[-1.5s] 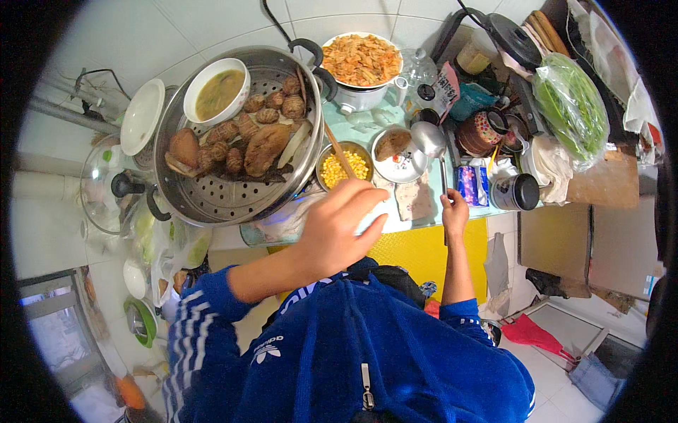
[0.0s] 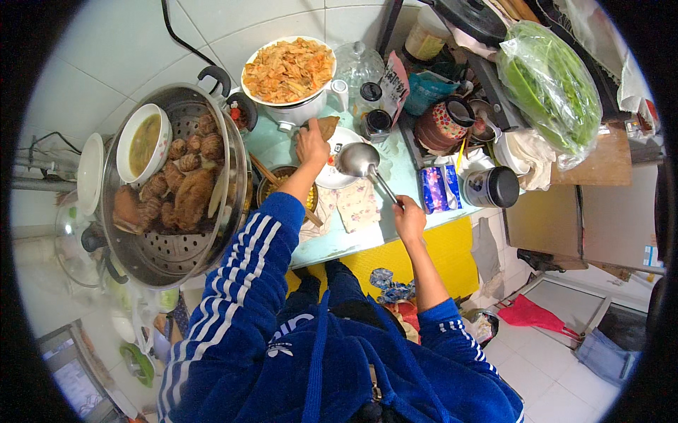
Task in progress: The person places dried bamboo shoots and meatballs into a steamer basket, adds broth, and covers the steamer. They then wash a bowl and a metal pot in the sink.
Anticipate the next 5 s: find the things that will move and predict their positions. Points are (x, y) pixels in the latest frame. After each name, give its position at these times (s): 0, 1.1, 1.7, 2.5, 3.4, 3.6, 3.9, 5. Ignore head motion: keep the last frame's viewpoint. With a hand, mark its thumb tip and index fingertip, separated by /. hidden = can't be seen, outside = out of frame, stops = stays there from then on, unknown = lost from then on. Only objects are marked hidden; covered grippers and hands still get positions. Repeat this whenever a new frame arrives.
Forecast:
metal ladle: (377, 177) (354, 184) (348, 189) (348, 175) (342, 154) (341, 162) (339, 169) (279, 234)
flat brown piece of food: (326, 127) (156, 235) (165, 193) stops
dried bamboo shoot strip: (220, 118) (220, 118) (220, 118) (220, 118) (220, 118) (220, 118) (220, 118) (223, 135)
left hand: (324, 142)/(314, 123) (144, 294)/(114, 251) (144, 238)/(124, 213) (116, 287)/(106, 276) (176, 308)/(176, 300) (169, 314)/(168, 306) (156, 325)/(157, 317) (131, 359)/(128, 353)
right hand: (396, 205)/(399, 198) (372, 208)/(375, 192) (364, 214)/(366, 199) (369, 192)/(368, 188) (357, 164)/(358, 161) (360, 173)/(360, 171) (353, 187)/(358, 174) (126, 204)/(123, 193)

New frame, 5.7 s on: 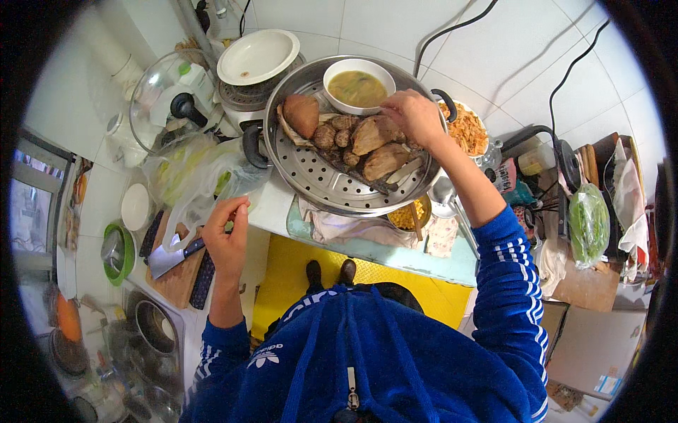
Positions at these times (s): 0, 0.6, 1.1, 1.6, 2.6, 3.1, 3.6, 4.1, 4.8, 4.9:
dried bamboo shoot strip: (373, 112) (297, 137) hidden hidden hidden hidden hidden hidden hidden hidden
reddish-brown lump of food: (301, 114) (301, 114) (301, 114) (292, 120) (288, 127) (286, 132) (312, 139) stops
left hand: (242, 209)/(243, 200) (236, 214)/(237, 208) (223, 232)/(225, 225) (222, 242)/(223, 236) (218, 246)/(219, 239) (222, 246)/(224, 240) (232, 266)/(224, 256) (226, 316)/(219, 308) (171, 376)/(175, 360) (166, 359)/(168, 352)
right hand: (388, 111)/(386, 105) (297, 139)/(301, 136) (280, 135)/(282, 136) (283, 138)/(286, 111) (280, 146)/(288, 119) (274, 152)/(288, 120) (274, 169)/(274, 144) (313, 219)/(317, 219) (227, 357)/(217, 342) (212, 356)/(205, 343)

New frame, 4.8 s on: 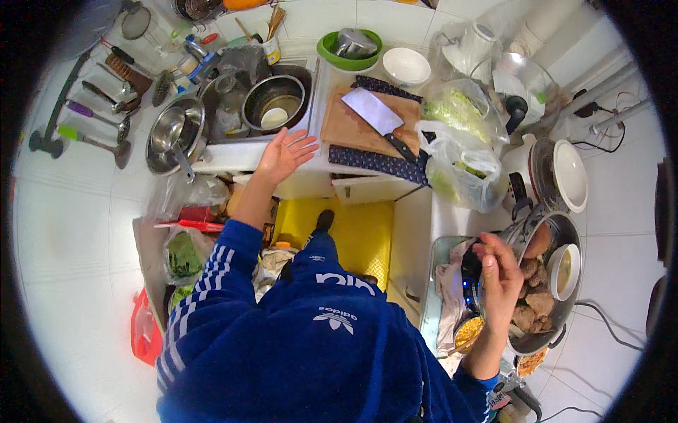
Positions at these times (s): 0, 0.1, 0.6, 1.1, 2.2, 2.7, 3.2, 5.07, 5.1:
glass lid with black handle: (519, 97) (519, 97) (519, 97) (519, 97) (519, 97) (513, 89) (515, 92) (507, 84) (513, 90)
left hand: (283, 128)/(306, 132) (285, 114)/(290, 116) (280, 90)/(281, 89) (276, 72)/(275, 70) (283, 49)/(284, 44) (301, 92)/(299, 87) (318, 111)/(318, 106) (563, 87)/(572, 107) (568, 95)/(576, 115)
right hand: (485, 256)/(486, 239) (459, 230)/(459, 216) (320, 110)/(323, 107) (273, 84)/(275, 82) (293, 47)/(288, 42) (513, 77)/(529, 86) (518, 89)/(529, 99) (575, 120)/(575, 126) (581, 126)/(577, 132)

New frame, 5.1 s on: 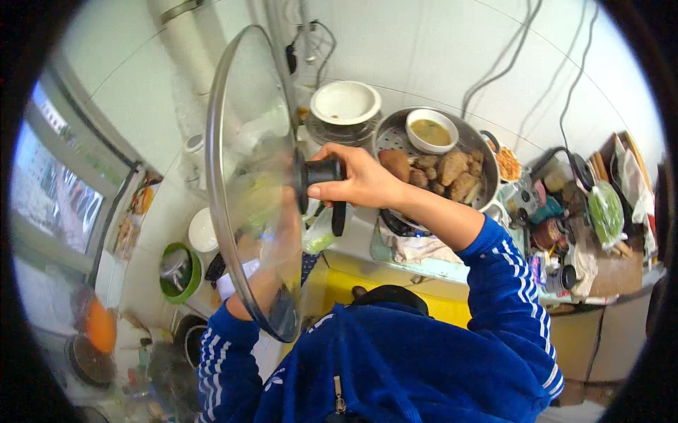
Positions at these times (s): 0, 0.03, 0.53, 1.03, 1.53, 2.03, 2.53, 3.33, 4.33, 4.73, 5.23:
glass lid with black handle: (260, 182) (267, 177) (354, 109) (417, 131) (417, 133) (421, 132) (434, 141) (435, 154) stops
left hand: (275, 208)/(297, 161) (285, 205)/(306, 159) (384, 95)/(431, 89) (435, 95)/(466, 106) (432, 102)/(451, 113) (436, 104)/(449, 109) (428, 111)/(449, 115) (351, 193)/(361, 196) (317, 206)/(327, 207) (328, 207)/(338, 208) (334, 216)/(345, 217)
right hand: (312, 191)/(317, 172) (319, 185)/(324, 172) (426, 98)/(436, 108) (463, 104)/(470, 111) (455, 107)/(464, 117) (451, 97)/(460, 108) (452, 107)/(464, 111) (442, 128)/(452, 124) (436, 130)/(446, 124) (438, 131)/(449, 125) (443, 123)/(456, 118)

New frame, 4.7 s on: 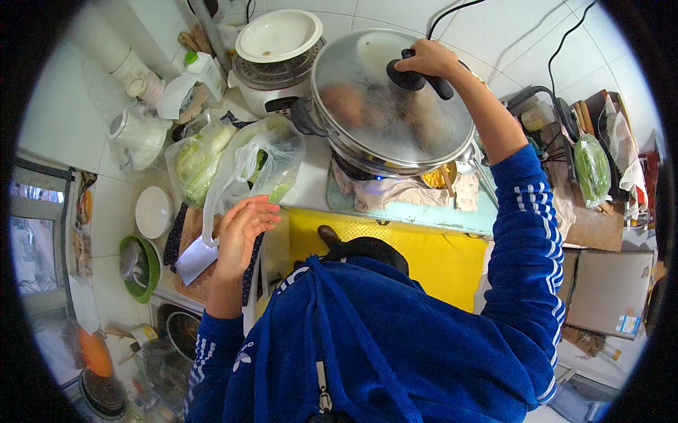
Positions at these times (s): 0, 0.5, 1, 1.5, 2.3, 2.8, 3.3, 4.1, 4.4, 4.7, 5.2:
cleaver with black handle: (196, 260) (196, 260) (196, 260) (196, 260) (196, 260) (196, 260) (196, 260) (196, 260) (196, 260) (201, 270) (173, 281)
left hand: (252, 203)/(267, 198) (261, 214)/(277, 209) (219, 248)/(227, 241) (221, 257)/(230, 249) (217, 272)/(227, 264) (214, 279)/(222, 270) (213, 280)/(223, 271) (200, 328)/(206, 322) (202, 338)/(207, 331) (200, 339)/(206, 332) (181, 333)/(186, 323)
right hand: (400, 69)/(415, 60) (408, 60)/(427, 52) (385, 206)/(381, 195) (383, 189)/(387, 179) (377, 185)/(377, 180) (387, 190)/(389, 186) (384, 188)/(385, 183) (274, 271)/(269, 263) (225, 283)/(217, 278) (223, 268)/(216, 264) (208, 306)/(193, 296)

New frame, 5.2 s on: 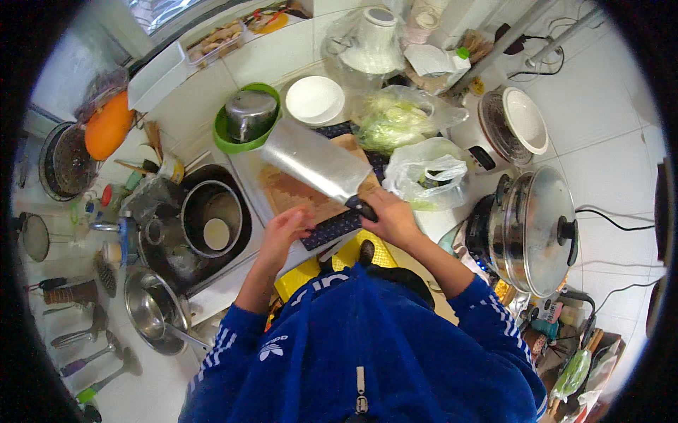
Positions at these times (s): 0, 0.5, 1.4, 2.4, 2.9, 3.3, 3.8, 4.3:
cleaver with black handle: (317, 161) (300, 154) (305, 176) (321, 145) (299, 180) (294, 163) (418, 98) (541, 71)
left hand: (299, 214)/(307, 209) (292, 181)/(296, 184) (269, 184)/(256, 155) (281, 175)/(276, 143) (277, 186)/(270, 142) (304, 187)/(313, 168) (203, 173)/(211, 163) (233, 158)/(243, 173)
right hand: (364, 222)/(362, 199) (359, 230)/(357, 207) (347, 233)/(346, 209) (400, 197)/(398, 179) (394, 192)/(388, 176) (349, 231)/(349, 210) (476, 171)/(478, 152) (564, 102)/(562, 102)

